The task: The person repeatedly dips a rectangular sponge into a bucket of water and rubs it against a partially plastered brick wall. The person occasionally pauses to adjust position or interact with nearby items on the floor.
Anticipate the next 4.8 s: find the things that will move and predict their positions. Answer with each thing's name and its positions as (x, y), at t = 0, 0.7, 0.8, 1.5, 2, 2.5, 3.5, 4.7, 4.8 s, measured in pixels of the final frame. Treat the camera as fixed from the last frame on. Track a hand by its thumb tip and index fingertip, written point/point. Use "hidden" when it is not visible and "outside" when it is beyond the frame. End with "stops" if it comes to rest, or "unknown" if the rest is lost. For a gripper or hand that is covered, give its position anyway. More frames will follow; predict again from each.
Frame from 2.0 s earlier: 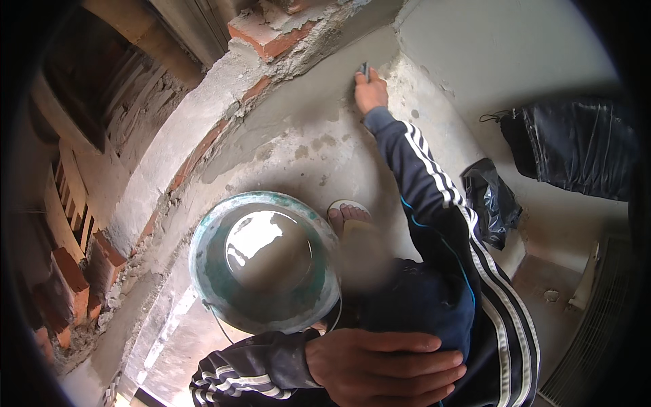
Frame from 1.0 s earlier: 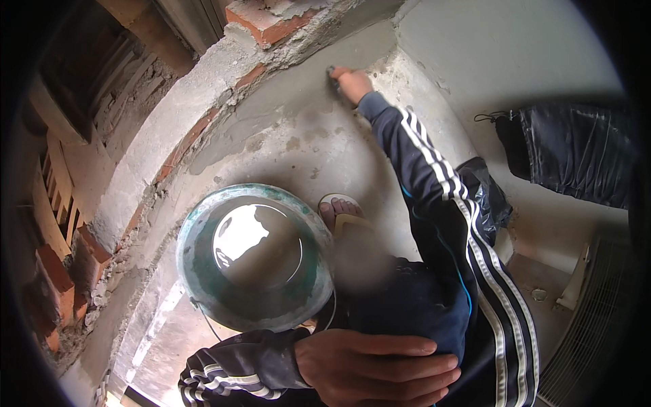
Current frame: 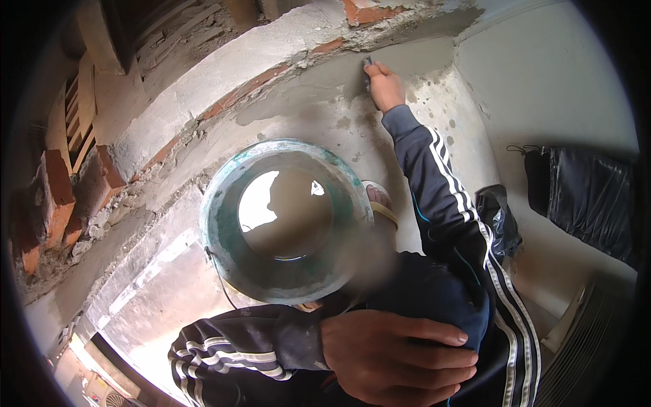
gray rectangular sponge: (367, 73) (354, 80) (332, 78) (330, 86) (370, 63) (334, 95) (304, 110) (352, 81) (359, 77)
left hand: (429, 402)/(450, 388) (426, 400)/(447, 386) (424, 398)/(445, 385) (438, 394)/(457, 380) (429, 390)/(451, 368) (409, 403)/(432, 386) (398, 393)/(418, 380) (434, 391)/(453, 378) (435, 390)/(455, 377)
right hand: (366, 69)/(371, 66) (347, 87)/(353, 69) (338, 94)/(338, 69) (326, 107)/(329, 86) (362, 65)/(376, 58) (320, 73)/(330, 74) (300, 92)/(309, 89) (353, 92)/(359, 73) (354, 88)/(361, 70)

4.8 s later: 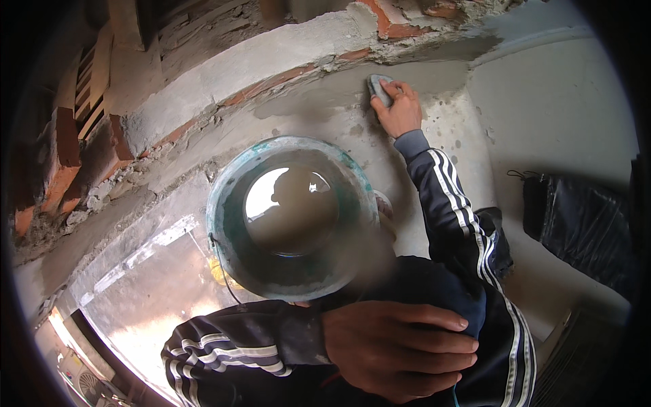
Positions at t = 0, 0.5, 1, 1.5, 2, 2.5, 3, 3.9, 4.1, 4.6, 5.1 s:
gray rectangular sponge: (380, 90) (358, 91) (405, 101) (359, 110) (382, 98) (400, 101) (361, 119) (369, 108) (374, 115) (342, 117) (389, 134)
left hand: (440, 387)/(458, 375) (406, 392)/(430, 374) (402, 392)/(428, 375) (406, 399)/(428, 388) (399, 396)/(424, 379) (402, 398)/(425, 380) (415, 395)/(436, 388) (407, 393)/(431, 377) (415, 393)/(440, 376) (406, 394)/(430, 378) (443, 387)/(458, 370)
right hand: (375, 100)/(384, 83) (356, 70)/(363, 78) (404, 84)/(405, 86) (355, 90)/(350, 96) (384, 78)/(390, 86) (403, 83)/(403, 87) (360, 105)/(361, 102) (362, 121)/(369, 104) (369, 127)/(375, 110) (344, 103)/(351, 99) (421, 119)/(376, 104)

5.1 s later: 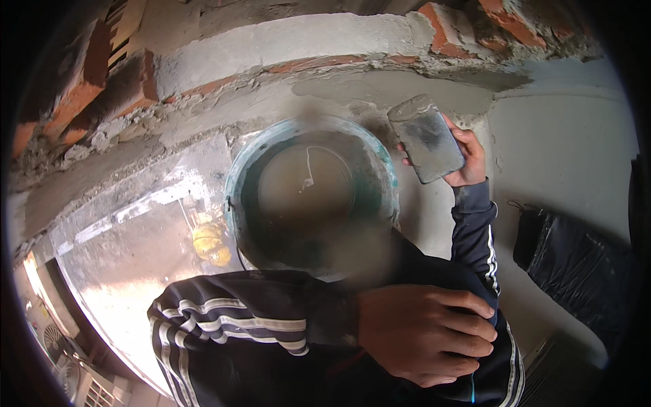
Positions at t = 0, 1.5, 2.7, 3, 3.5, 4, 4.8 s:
gray rectangular sponge: (426, 139) (276, 206) (296, 211) (294, 212) (274, 216) stops
left hand: (455, 376)/(470, 361) (273, 196)/(277, 192) (279, 226)/(285, 211) (289, 200)/(291, 194) (271, 198)/(277, 196) (268, 205)/(266, 190) (262, 182)/(263, 184)
right hand: (459, 133)/(420, 109) (270, 186)/(267, 169) (293, 180)/(286, 169) (273, 187)/(270, 182) (266, 196)/(267, 195) (269, 185)/(269, 185) (277, 181)/(280, 170)

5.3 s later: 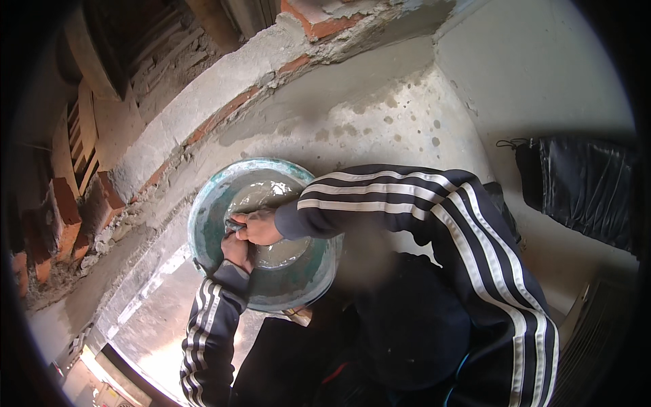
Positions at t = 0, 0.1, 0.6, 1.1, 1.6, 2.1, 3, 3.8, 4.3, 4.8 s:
gray rectangular sponge: (236, 227) (242, 228) (250, 236) (298, 210) (403, 72) (350, 96) (351, 114) (366, 111) (264, 201) (281, 218)
left hand: (245, 232)/(247, 226) (246, 236)/(247, 228) (235, 224)/(243, 219) (248, 223)/(250, 216) (258, 222)/(261, 222) (258, 225)/(261, 224) (260, 225)/(266, 223) (271, 238)/(270, 229) (190, 258)/(179, 246) (194, 260)/(194, 250)
right hand: (243, 233)/(235, 215) (252, 220)/(242, 204) (266, 237)/(262, 226) (332, 241)/(280, 189) (405, 57)/(422, 66) (344, 88)/(367, 89) (346, 96)/(356, 97) (377, 99)/(362, 93) (260, 229)/(248, 223) (283, 259)/(265, 248)

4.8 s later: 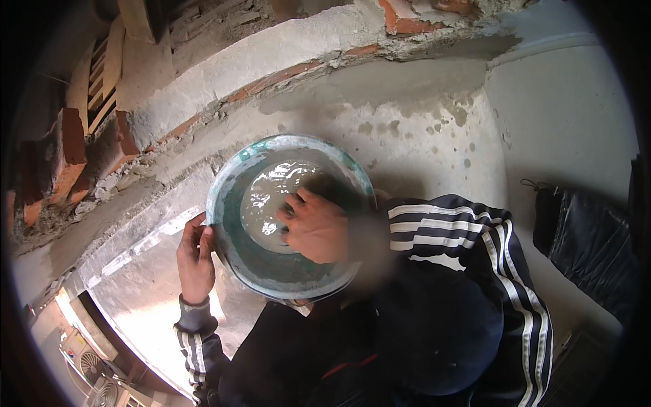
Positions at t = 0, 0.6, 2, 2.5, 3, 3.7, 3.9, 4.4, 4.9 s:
gray rectangular sponge: (310, 201) (345, 101) (331, 90) (345, 92) (358, 112) (330, 108) (321, 102) (357, 100) (308, 113)
green plastic bucket: (291, 217) (290, 222) (290, 227) (290, 226) (292, 230) stops
left hand: (206, 227)/(208, 217) (213, 243)/(212, 231) (212, 258)/(213, 245) (212, 256)/(212, 243) (220, 265)/(218, 257) (234, 279)/(227, 265) stops
right hand: (303, 245)/(286, 230) (367, 127)/(335, 97) (346, 106)/(336, 94) (334, 101)/(352, 80) (361, 93)/(360, 93) (324, 88)/(328, 87) (321, 89)/(326, 82) (348, 76)/(353, 83) (298, 108)/(307, 97)

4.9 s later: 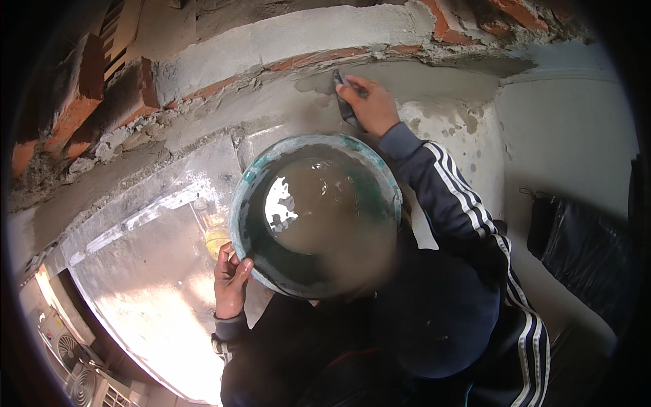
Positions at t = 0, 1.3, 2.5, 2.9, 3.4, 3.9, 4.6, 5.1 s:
gray rectangular sponge: (346, 99) (374, 96) (343, 89) (325, 90) (310, 90) (356, 84) (338, 91) (369, 90)
right hand: (339, 92)/(346, 84) (367, 111)/(369, 93) (334, 101)/(344, 83) (319, 101)/(327, 80) (308, 108)/(307, 87) (349, 94)/(355, 75) (349, 69)/(353, 75) (373, 72)/(381, 73)

